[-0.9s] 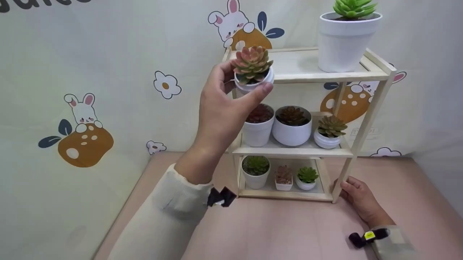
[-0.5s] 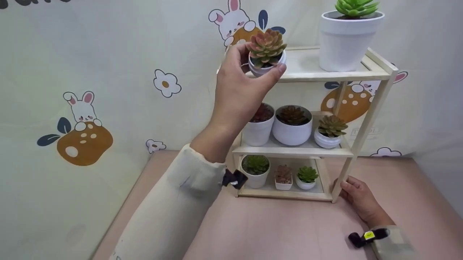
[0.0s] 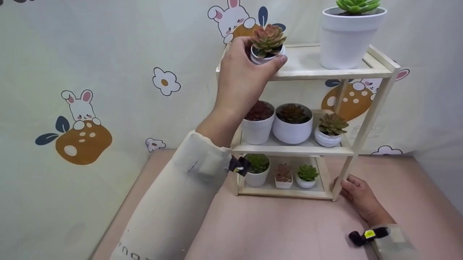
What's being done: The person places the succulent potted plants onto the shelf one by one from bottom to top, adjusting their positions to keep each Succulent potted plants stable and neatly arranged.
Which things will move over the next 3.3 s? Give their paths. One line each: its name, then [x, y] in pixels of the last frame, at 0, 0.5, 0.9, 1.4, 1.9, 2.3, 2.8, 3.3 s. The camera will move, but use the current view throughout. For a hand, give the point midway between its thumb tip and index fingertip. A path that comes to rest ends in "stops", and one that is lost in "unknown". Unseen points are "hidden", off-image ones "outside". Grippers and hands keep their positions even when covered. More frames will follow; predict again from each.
left hand: [268, 53] [269, 52] [268, 55] [267, 55] [263, 49] [257, 52] [254, 92] [245, 131]

